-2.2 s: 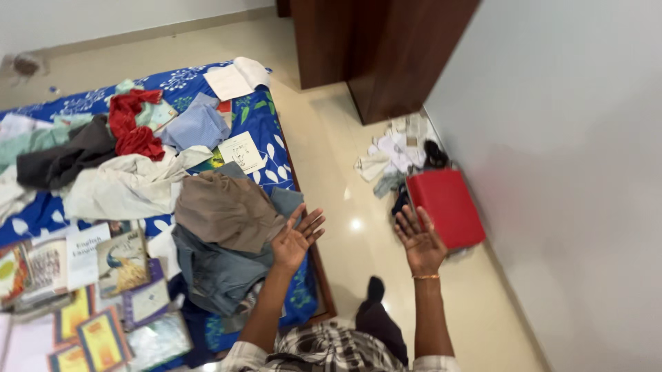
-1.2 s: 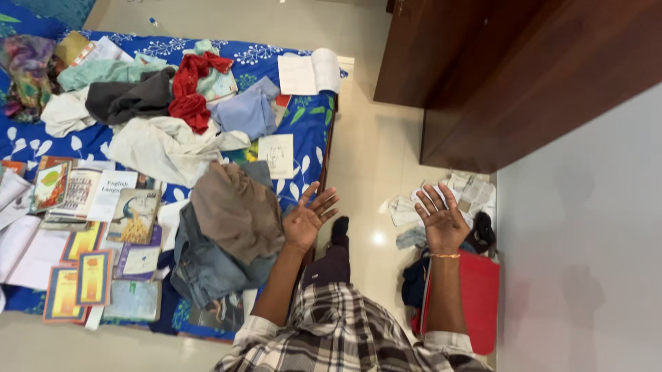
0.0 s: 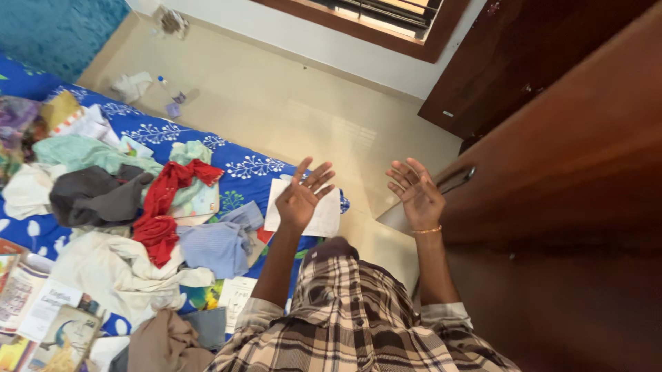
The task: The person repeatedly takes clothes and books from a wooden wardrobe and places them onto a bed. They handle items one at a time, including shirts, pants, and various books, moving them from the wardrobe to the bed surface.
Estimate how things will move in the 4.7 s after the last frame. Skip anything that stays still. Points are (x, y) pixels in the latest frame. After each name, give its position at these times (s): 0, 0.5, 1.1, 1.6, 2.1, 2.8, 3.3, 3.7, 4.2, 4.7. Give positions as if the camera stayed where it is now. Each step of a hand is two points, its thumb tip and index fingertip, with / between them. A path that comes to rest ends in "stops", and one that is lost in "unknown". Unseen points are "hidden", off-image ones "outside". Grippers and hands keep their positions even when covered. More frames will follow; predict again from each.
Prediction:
white two-column question booklet: hidden hidden hidden outside outside outside (648, 83) (494, 96) (391, 133) (364, 184)
left hand: (291, 180)/(310, 159) (323, 78)/(339, 67) outside outside outside outside (625, 63)/(618, 73) (519, 58)/(516, 70) (432, 87)/(430, 108) (409, 148)/(411, 168)
right hand: (425, 179)/(409, 161) (430, 90)/(417, 78) (478, 33)/(476, 29) (567, 34)/(569, 29) outside outside outside (500, 51)/(508, 74) (383, 99)/(380, 107) (372, 142)/(355, 167)

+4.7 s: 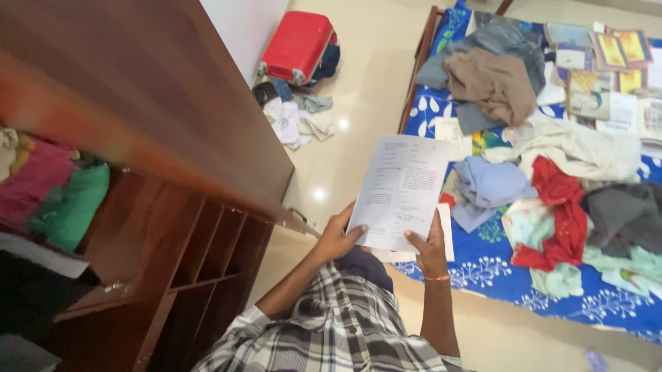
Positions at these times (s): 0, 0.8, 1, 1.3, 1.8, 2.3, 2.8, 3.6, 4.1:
white two-column question booklet: (400, 192) (368, 66) (363, 54) (348, 29) outside outside outside outside outside
left hand: (364, 224)/(364, 196) (358, 97)/(345, 79) (351, 78)/(340, 63) (331, 47)/(322, 38) outside outside outside outside outside
right hand: (405, 229)/(420, 199) (402, 84)/(398, 62) (395, 73)/(394, 45) (378, 37)/(374, 12) outside outside outside outside outside

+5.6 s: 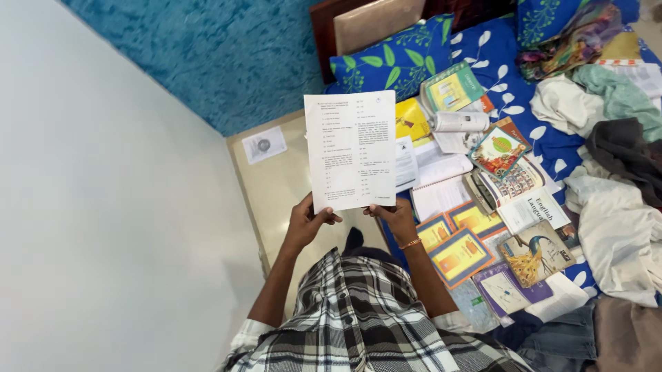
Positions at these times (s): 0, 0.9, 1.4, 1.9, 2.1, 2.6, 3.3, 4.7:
white two-column question booklet: (352, 150) (418, 90) (420, 107) stops
left hand: (330, 207)/(330, 195) (391, 74)/(395, 71) (409, 74)/(414, 72) (396, 88)/(398, 91) (397, 97)/(402, 104) (438, 177)/(450, 191) outside outside
right hand: (371, 205)/(369, 203) (413, 94)/(411, 94) (413, 100)/(412, 101) (410, 122)/(408, 123) (420, 151)/(420, 152) (464, 314)/(470, 306) outside outside

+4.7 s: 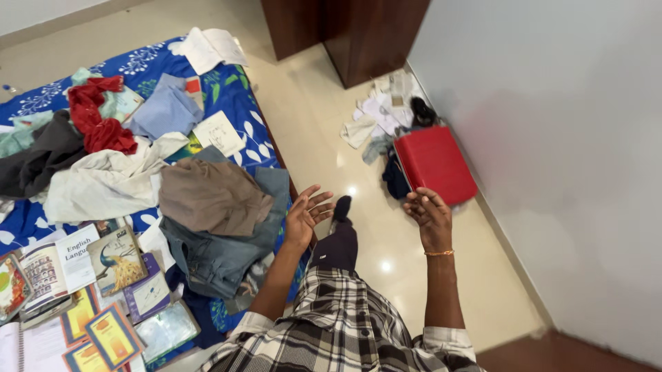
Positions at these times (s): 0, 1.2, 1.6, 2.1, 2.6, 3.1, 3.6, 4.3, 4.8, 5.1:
left hand: (304, 196)/(317, 186) outside outside outside outside outside outside outside outside outside
right hand: (425, 198)/(419, 190) outside outside outside outside outside outside outside outside outside

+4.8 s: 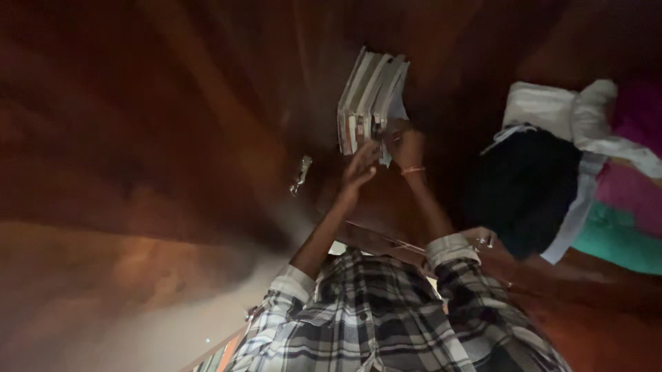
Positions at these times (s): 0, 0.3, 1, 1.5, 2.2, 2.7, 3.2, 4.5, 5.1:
white exam booklet marked C: (396, 106) (392, 127) (406, 276) outside outside outside outside outside outside
left hand: (375, 170)/(367, 144) (380, 193)/(373, 160) (373, 295)/(374, 288) outside outside outside outside outside outside
right hand: (386, 132)/(387, 127) (397, 151)/(398, 149) (430, 334)/(445, 329) outside outside outside outside outside outside

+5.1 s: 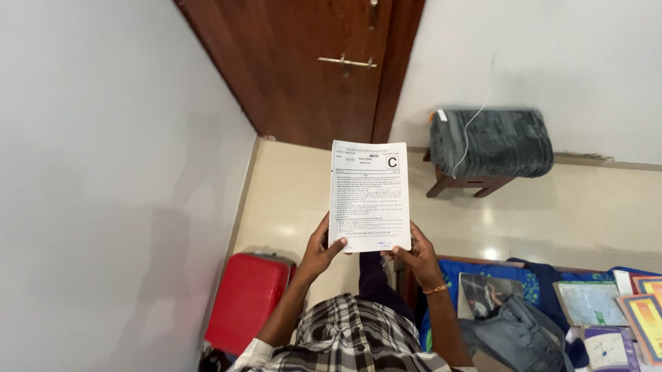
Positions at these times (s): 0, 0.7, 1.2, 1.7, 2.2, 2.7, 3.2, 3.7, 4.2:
white exam booklet marked C: (370, 196) (538, 73) outside outside outside outside outside outside outside
left hand: (345, 240)/(336, 209) (483, 117)/(490, 90) (607, 98)/(623, 86) outside outside outside outside outside outside
right hand: (393, 246)/(399, 216) (525, 136)/(540, 123) (646, 132)/outside outside outside outside outside outside outside

